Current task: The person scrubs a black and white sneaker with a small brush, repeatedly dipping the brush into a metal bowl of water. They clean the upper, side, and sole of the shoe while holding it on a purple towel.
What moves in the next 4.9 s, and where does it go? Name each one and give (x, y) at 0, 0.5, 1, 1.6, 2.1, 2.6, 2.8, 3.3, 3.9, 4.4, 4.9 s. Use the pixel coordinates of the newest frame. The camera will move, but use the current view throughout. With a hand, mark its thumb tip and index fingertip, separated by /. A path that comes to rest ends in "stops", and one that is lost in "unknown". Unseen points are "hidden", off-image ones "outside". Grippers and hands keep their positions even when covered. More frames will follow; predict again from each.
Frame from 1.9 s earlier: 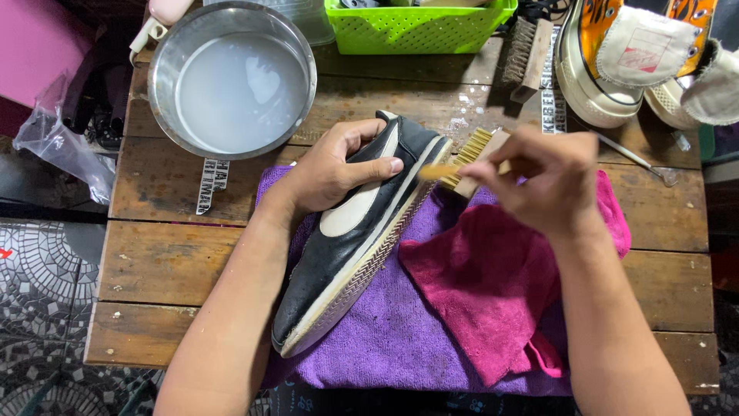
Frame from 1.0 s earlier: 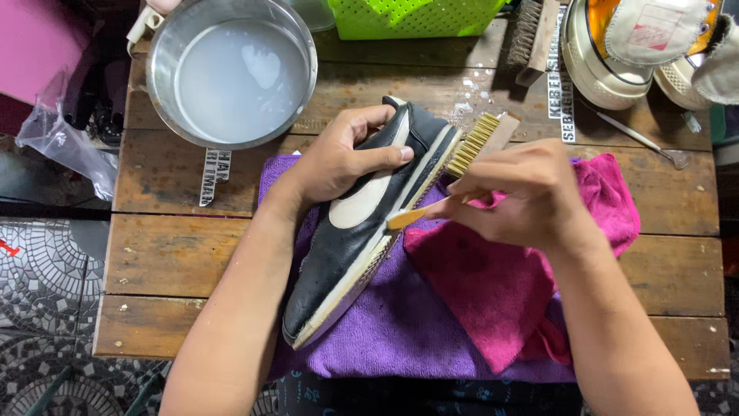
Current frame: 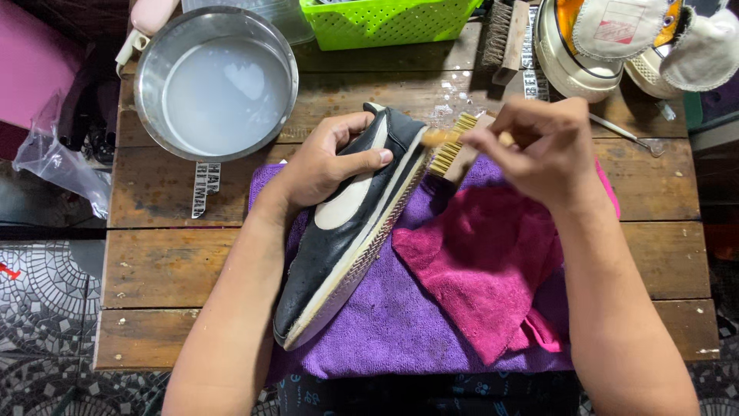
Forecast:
left hand: (392, 154)/(388, 149) (392, 156)/(388, 152) (391, 157)/(383, 154) (388, 141)/(375, 143) (389, 143)/(369, 146) (387, 132)/(372, 137) (389, 147)/(378, 128) stops
right hand: (459, 134)/(494, 151) (423, 211)/(429, 208) (397, 235)/(439, 230) (412, 217)/(441, 210) (379, 267)/(411, 255) (369, 288)/(407, 261) (387, 237)/(421, 225) (387, 243)/(421, 223) (374, 266)/(411, 249) (408, 191)/(434, 194) (424, 173)/(449, 185)

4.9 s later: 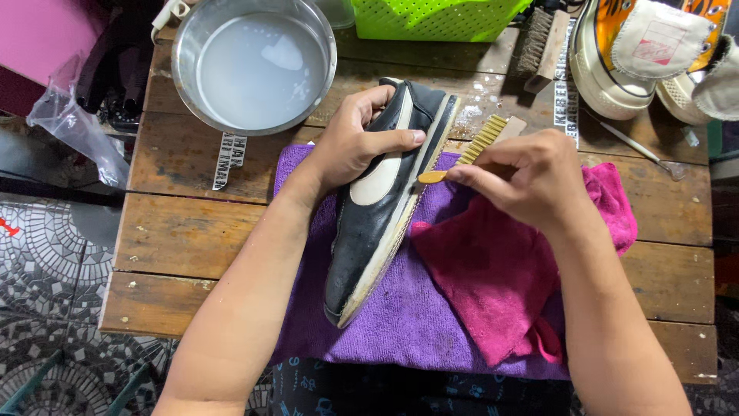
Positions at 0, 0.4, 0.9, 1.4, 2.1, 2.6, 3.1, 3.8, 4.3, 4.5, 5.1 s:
right hand: (454, 168)/(477, 183) (453, 156)/(482, 175) (432, 192)/(459, 192) (452, 200)/(477, 194) (432, 197)/(476, 192) (447, 169)/(485, 175) (446, 168)/(473, 175) (459, 151)/(487, 156) (458, 152)/(482, 158) (433, 179)/(462, 179) (461, 144)/(485, 150)

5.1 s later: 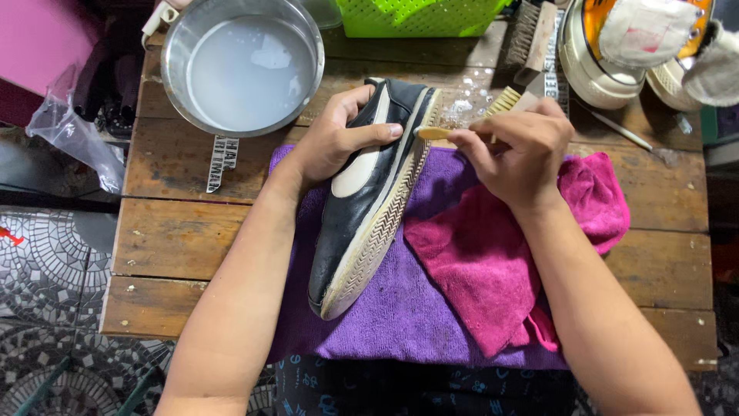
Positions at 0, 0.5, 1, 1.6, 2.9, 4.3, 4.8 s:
right hand: (448, 136)/(473, 141) (453, 126)/(476, 139) (458, 125)/(480, 137) (436, 156)/(469, 161) (426, 171)/(461, 162) (456, 117)/(493, 132) (417, 174)/(450, 177)

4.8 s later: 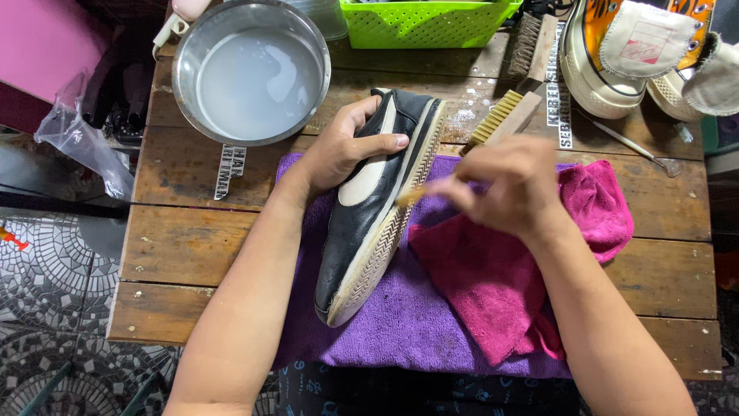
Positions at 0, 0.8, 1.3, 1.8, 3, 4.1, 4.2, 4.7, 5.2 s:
right hand: (421, 184)/(454, 187) (466, 132)/(498, 161) (448, 147)/(482, 169) (458, 127)/(489, 159) (432, 175)/(464, 178) (439, 172)/(474, 169) (421, 180)/(465, 177) (435, 169)/(475, 170) (434, 164)/(474, 172)

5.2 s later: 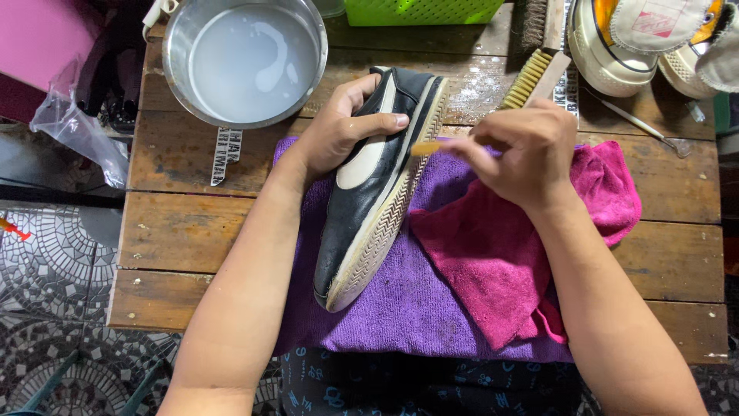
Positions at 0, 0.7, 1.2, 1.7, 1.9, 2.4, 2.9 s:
right hand: (436, 145)/(477, 153) (443, 138)/(502, 174) (443, 132)/(512, 161) (459, 112)/(492, 132) (442, 143)/(477, 158) (424, 157)/(469, 161) (462, 114)/(498, 130)

